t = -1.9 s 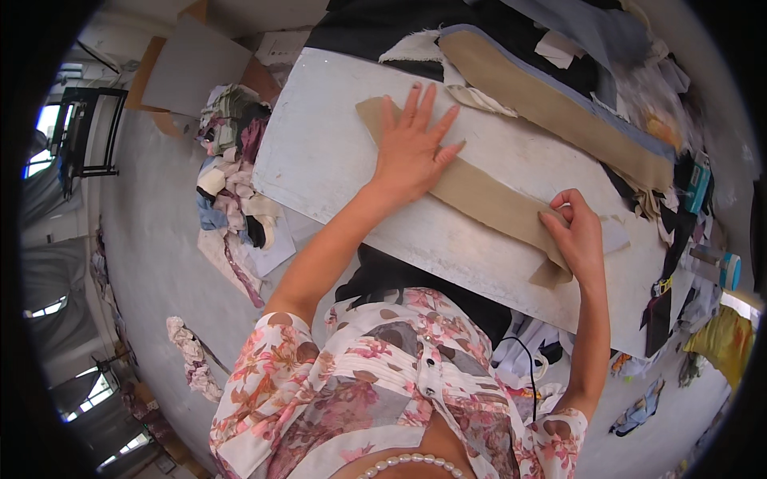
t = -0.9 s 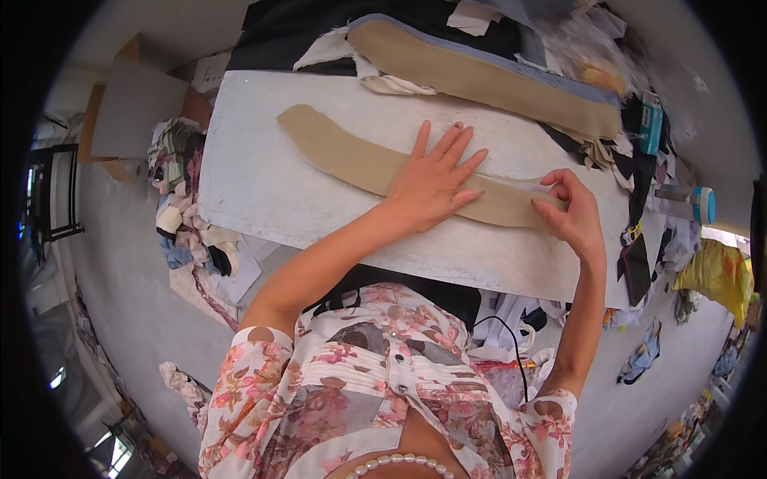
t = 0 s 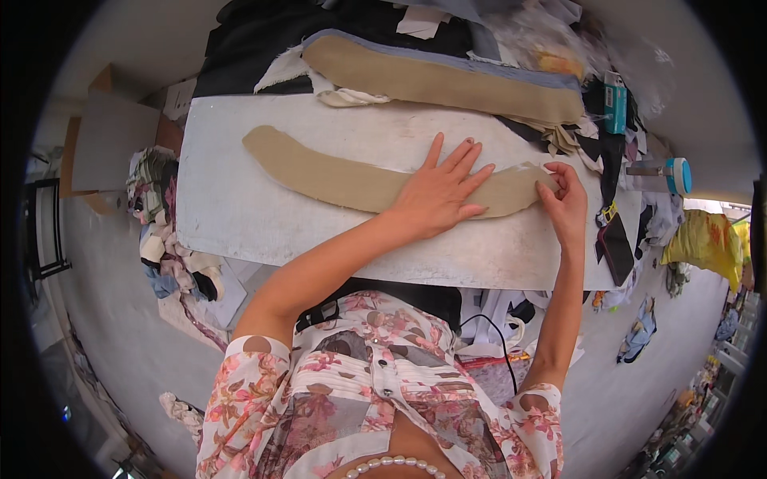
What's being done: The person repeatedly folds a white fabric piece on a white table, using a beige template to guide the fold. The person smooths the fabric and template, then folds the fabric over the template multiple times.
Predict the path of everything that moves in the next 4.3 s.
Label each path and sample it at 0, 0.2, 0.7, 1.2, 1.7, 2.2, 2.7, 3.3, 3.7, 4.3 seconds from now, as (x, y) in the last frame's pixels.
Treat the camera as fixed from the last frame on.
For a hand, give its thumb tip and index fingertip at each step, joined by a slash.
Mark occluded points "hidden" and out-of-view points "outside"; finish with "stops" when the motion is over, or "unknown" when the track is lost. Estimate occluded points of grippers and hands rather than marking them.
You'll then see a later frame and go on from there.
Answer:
beige curved fabric strip: (381, 189) (381, 189) (378, 153) stops
left hand: (482, 210)/(489, 165) (481, 210)/(489, 165) (480, 209)/(489, 164) (407, 242)/(420, 218) (455, 295)/(468, 292) (489, 273)/(533, 278) stops
right hand: (537, 186)/(544, 167) (542, 184)/(555, 162) (498, 185)/(513, 147) (551, 240)/(570, 219) (583, 287)/(578, 275) (493, 316)/(491, 315) (452, 298)/(457, 290) (450, 276)/(461, 271) (445, 266)/(450, 263) (456, 265)/(456, 266)

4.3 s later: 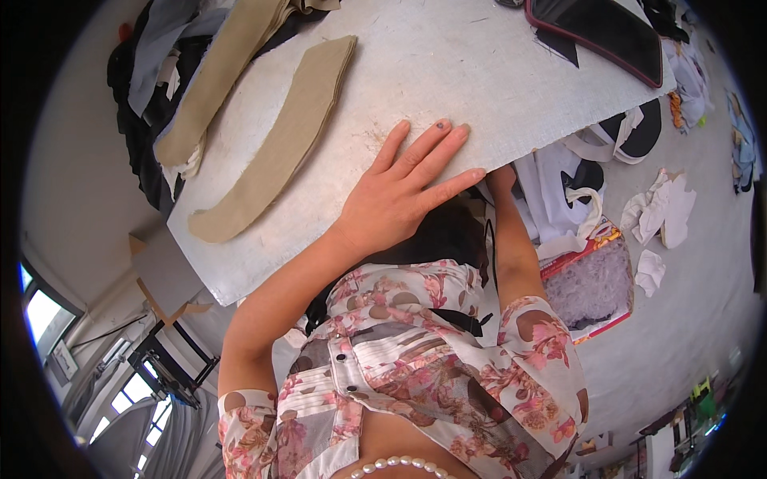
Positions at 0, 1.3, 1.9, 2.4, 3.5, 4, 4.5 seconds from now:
stack of white fabric strips: hidden (614, 248) (308, 248) (271, 246) (283, 241) (304, 224) (309, 218)
left hand: (424, 190)/(480, 167) (464, 256)/(480, 246) (336, 301)/(363, 233) (196, 246)/(218, 201) (247, 249)/(201, 262) (251, 258)/(226, 249) (256, 239)/(247, 238)
right hand: (488, 160)/(490, 160) (625, 261)/(625, 242) (368, 322)/(339, 302) (357, 279)/(340, 216) (376, 201)/(380, 178) (435, 134)/(433, 109) (393, 112)/(395, 101)

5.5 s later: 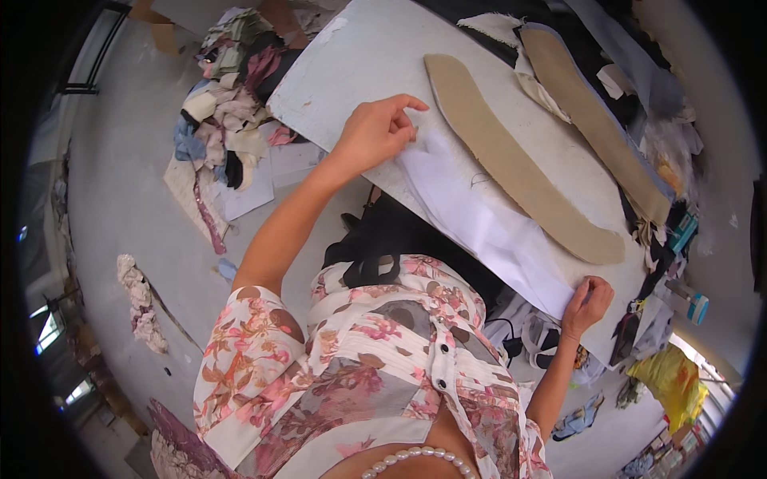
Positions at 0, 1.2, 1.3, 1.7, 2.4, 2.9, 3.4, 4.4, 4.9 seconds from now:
stack of white fabric strips: (483, 225) (463, 215) (460, 220) (474, 241) (463, 216) (476, 219) (462, 215) (482, 240) (482, 240)
sheer white interfacing strip: hidden hidden hidden hidden hidden hidden hidden (512, 202) (539, 228)
left hand: (413, 133)/(421, 113) (436, 178)/(462, 174) (425, 178)/(446, 175) (415, 176)/(424, 172) (374, 127)/(387, 103) (396, 185)/(399, 175) (419, 215)/(409, 206) (484, 146)/(481, 125) (499, 141)/(493, 147)
right hand: (586, 283)/(589, 282) (455, 246)/(451, 240) (454, 256)/(451, 251) (494, 269)/(498, 265) (462, 155)/(459, 130) (501, 246)/(512, 246) (488, 222)/(492, 210) (544, 268)/(548, 255) (592, 300)/(603, 290)

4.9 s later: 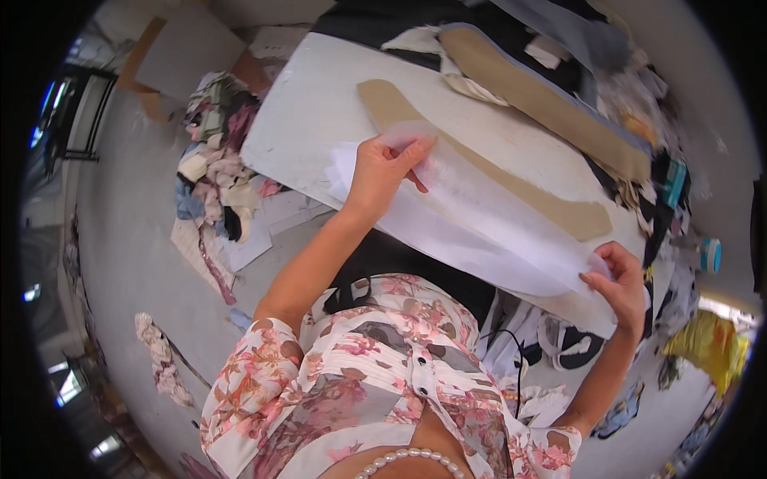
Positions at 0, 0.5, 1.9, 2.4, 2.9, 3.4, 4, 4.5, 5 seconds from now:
stack of white fabric strips: (437, 237) (437, 237) (412, 254) (527, 252) (496, 265) (462, 240) (480, 249) (444, 240) (444, 240)
sheer white interfacing strip: (497, 216) (463, 199) hidden hidden (426, 275) (425, 254) stops
sheer white interfacing strip: hidden hidden hidden hidden hidden hidden (388, 197) (430, 193) (474, 192)
left hand: (430, 142)/(430, 150) (382, 126)/(384, 138) (311, 187)/(330, 168) (442, 308)/(459, 289) (407, 258)/(408, 243) (370, 181)/(377, 166) (352, 178)/(349, 170) (371, 201)/(360, 176) (440, 136)/(458, 138)
right hand: (582, 278)/(593, 265) (549, 247)/(556, 235) (412, 244)/(409, 219) (611, 230)/(606, 197) (608, 293)/(616, 285) (590, 280)/(613, 276) (395, 201)/(400, 196) (436, 185)/(435, 180) (521, 245)/(507, 205)

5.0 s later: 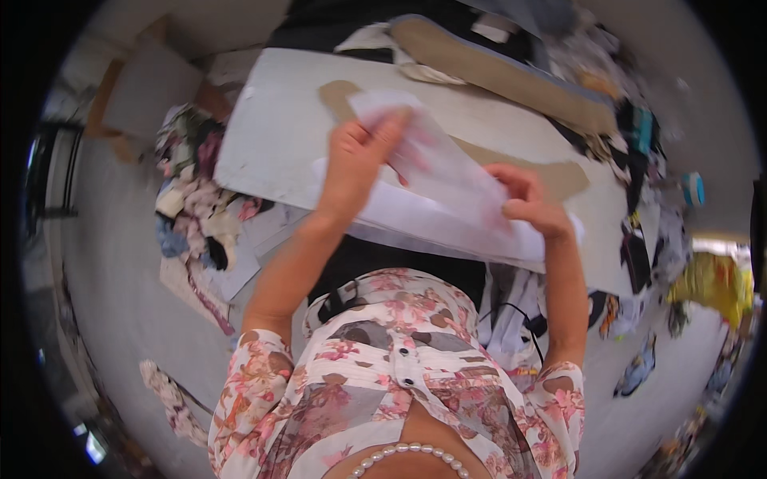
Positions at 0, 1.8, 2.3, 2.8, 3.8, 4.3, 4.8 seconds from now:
sheer white interfacing strip: (446, 168) (422, 149) (439, 159) (442, 161) (475, 172) (487, 175) (483, 175)
left hand: (403, 118)/(421, 119) (342, 92)/(329, 81) (389, 115)/(376, 78) (418, 134)/(405, 82) (473, 174)/(482, 123) unknown
right hand: (502, 211)/(481, 176) (516, 187)/(518, 172) (518, 203)/(517, 175) (521, 196)/(518, 160) (535, 188)/(539, 157) (569, 185)/(575, 160) (570, 182)/(588, 162)

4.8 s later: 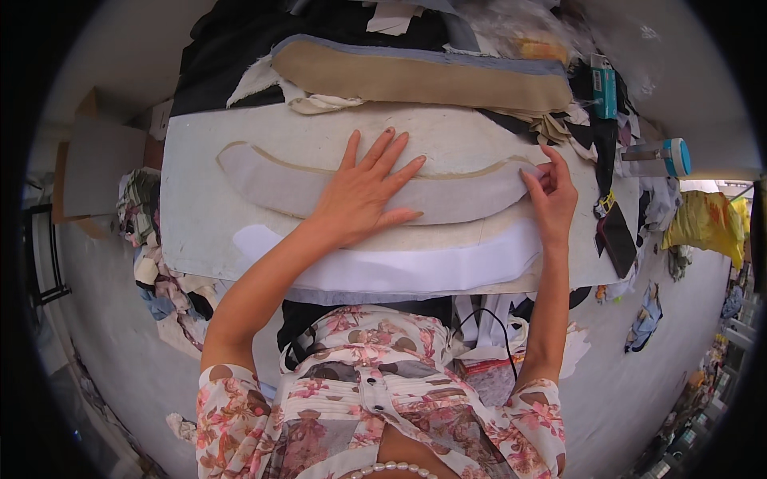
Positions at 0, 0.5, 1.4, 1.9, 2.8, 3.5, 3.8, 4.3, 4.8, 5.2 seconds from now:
beige curved fabric strip: (422, 80) (422, 80) (422, 80) (422, 80) (452, 80) (448, 69) (415, 171) (356, 190) (361, 192) (380, 196)
right hand: (522, 175)/(541, 147) (490, 180)/(503, 139) (572, 238)/(591, 207) (510, 188)/(517, 157) (332, 54)/(334, 51) (538, 110)/(536, 93) (531, 229)/(544, 210) (434, 227)/(447, 208) (428, 218)/(439, 198) (432, 210)/(438, 187)

